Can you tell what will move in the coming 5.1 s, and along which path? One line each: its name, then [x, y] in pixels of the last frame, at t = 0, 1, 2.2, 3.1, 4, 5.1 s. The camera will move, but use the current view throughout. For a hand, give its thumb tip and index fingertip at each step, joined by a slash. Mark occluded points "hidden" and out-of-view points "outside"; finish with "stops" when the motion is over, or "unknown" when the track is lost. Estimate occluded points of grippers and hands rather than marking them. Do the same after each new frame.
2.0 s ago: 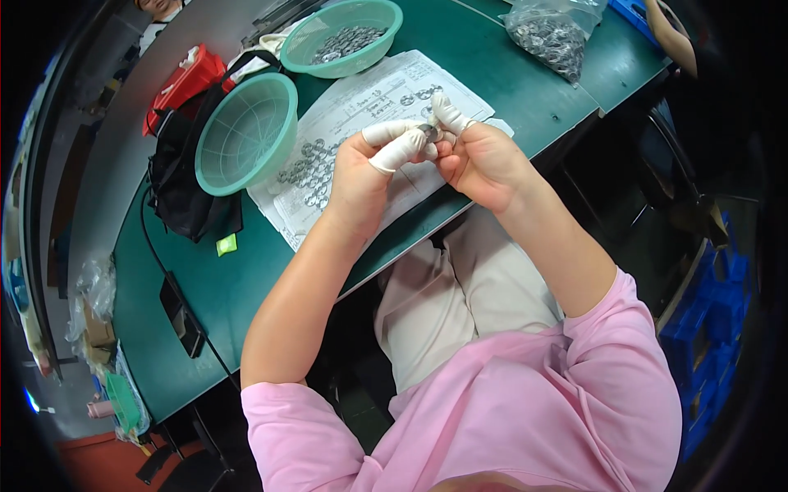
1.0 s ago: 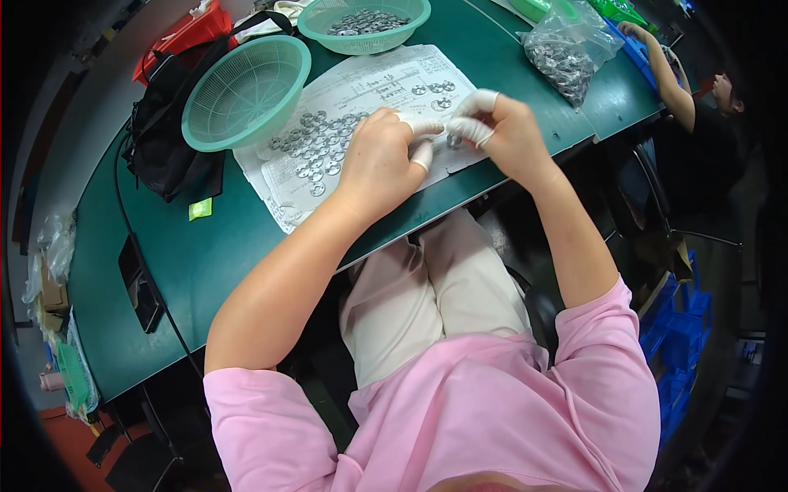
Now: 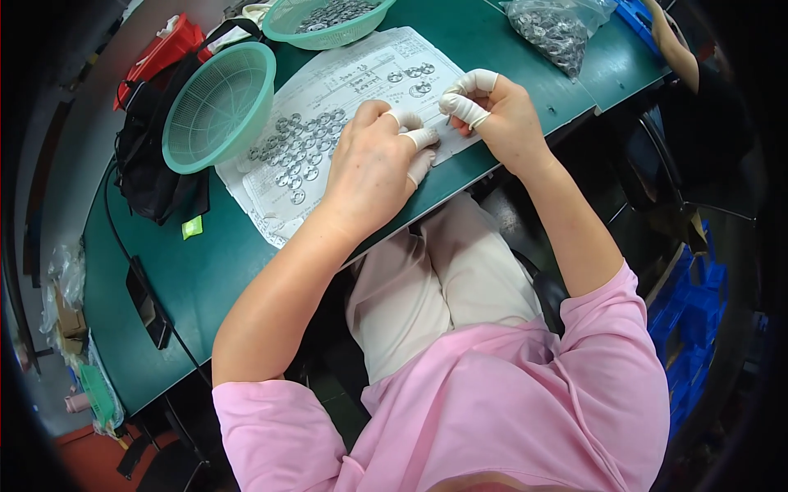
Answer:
small round metal disc: [437, 135] [429, 140] [428, 139] [442, 134] hidden [469, 90]
left hand: [427, 155]/[431, 139] [416, 144]/[416, 132] [417, 142]/[415, 131] [428, 147]/[433, 135] [423, 148]/[428, 136] unknown
right hand: [440, 100]/[449, 103] [428, 119]/[438, 118] [428, 125]/[443, 122] [439, 115]/[446, 106] [433, 119]/[450, 114] [491, 70]/[474, 83]

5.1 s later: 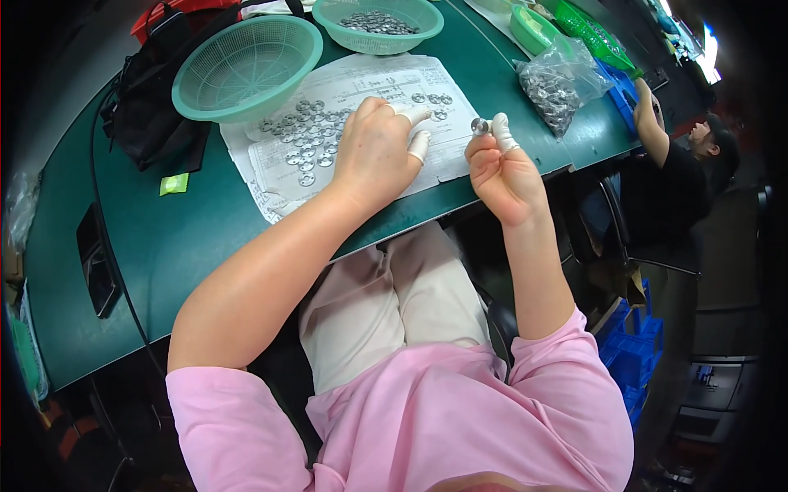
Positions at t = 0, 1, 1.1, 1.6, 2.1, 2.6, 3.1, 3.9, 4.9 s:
small round metal disc: [480, 127] [473, 129] [473, 129] [477, 133] [444, 153] [445, 156] [447, 158] hidden hidden
thin metal pin tool: hidden hidden [485, 130] [489, 130] [477, 138] [465, 145] [454, 152] hidden hidden
right hand: [503, 115]/[487, 122] [502, 120]/[485, 127] [504, 120]/[486, 127] [513, 119]/[490, 126] [449, 142]/[454, 140] [448, 145]/[455, 140] [451, 136]/[457, 138] [448, 144]/[457, 144] [443, 146]/[458, 146]

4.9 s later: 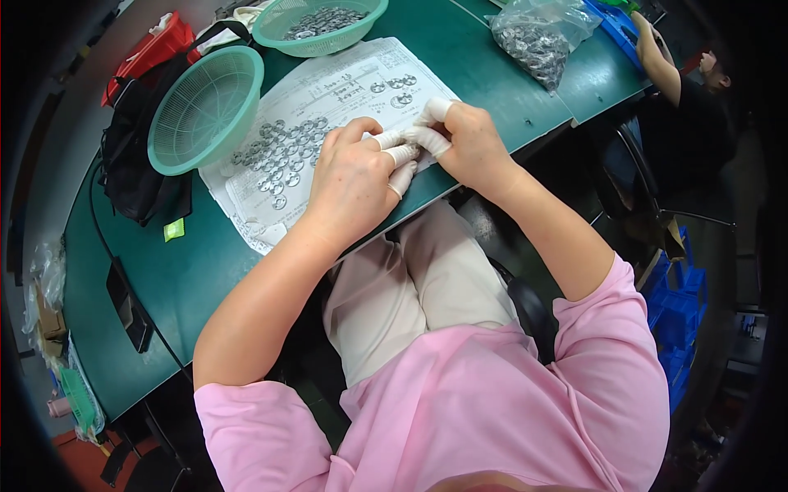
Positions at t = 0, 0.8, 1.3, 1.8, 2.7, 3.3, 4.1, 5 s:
small round metal disc: hidden [421, 145] hidden hidden [451, 123] [447, 127] [414, 142] hidden
left hand: [407, 167]/[411, 153] [412, 167]/[415, 156] [411, 164]/[415, 154] [406, 168]/[412, 156] [386, 136]/[388, 118] [383, 138]/[387, 119] [397, 163]/[406, 147] [403, 166]/[418, 149]
right hand: [414, 132]/[430, 128] [418, 128]/[432, 126] [416, 128]/[429, 127] [413, 133]/[428, 128] [474, 105]/[456, 117] [474, 121]/[456, 122] [413, 131]/[424, 123] [420, 129]/[425, 119]

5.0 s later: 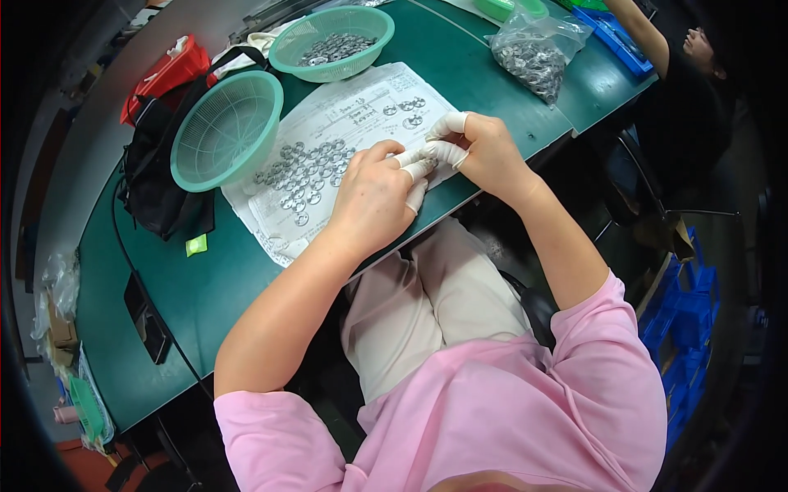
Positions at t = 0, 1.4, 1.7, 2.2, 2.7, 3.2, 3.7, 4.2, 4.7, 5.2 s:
small round metal disc: hidden hidden hidden [450, 144] [456, 141] [435, 154] hidden hidden hidden hidden
thin metal pin tool: hidden hidden hidden hidden [466, 137] [451, 148] hidden hidden hidden hidden
left hand: [416, 184]/[430, 167] [416, 183]/[429, 168] [419, 180]/[429, 167] [402, 159]/[404, 137] [401, 158]/[403, 134] [401, 159]/[403, 139] [413, 184]/[427, 169] [410, 189]/[415, 179] [408, 191]/[409, 183] [411, 190]/[422, 176]
right hand: [430, 148]/[434, 138] [427, 143]/[439, 137] [426, 141]/[440, 136] [465, 123]/[453, 131] [477, 131]/[458, 136] [465, 119]/[455, 131] [432, 148]/[440, 141] [431, 151]/[440, 145] [428, 150]/[439, 146] [431, 142]/[442, 141]

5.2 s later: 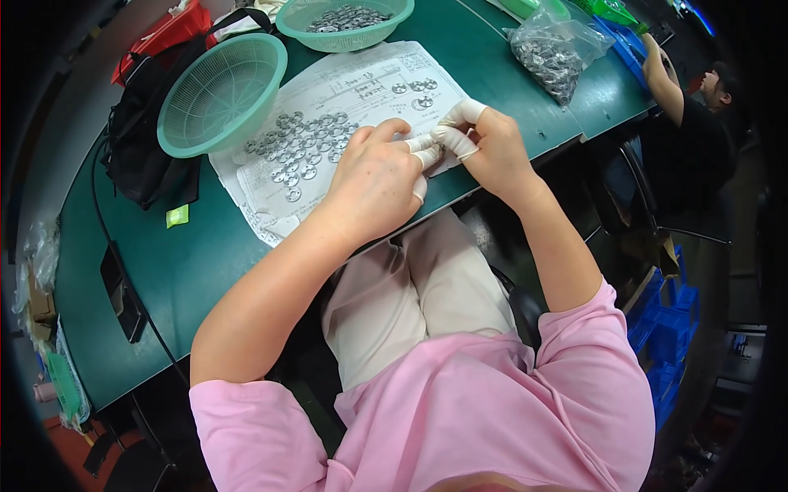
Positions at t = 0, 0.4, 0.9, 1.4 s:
left hand: [412, 175]/[424, 161] [417, 170]/[428, 158] [414, 154]/[418, 142] [411, 154]/[415, 142]
right hand: [439, 127]/[450, 127] [449, 109]/[457, 117] [438, 119]/[447, 124] [429, 129]/[440, 129]

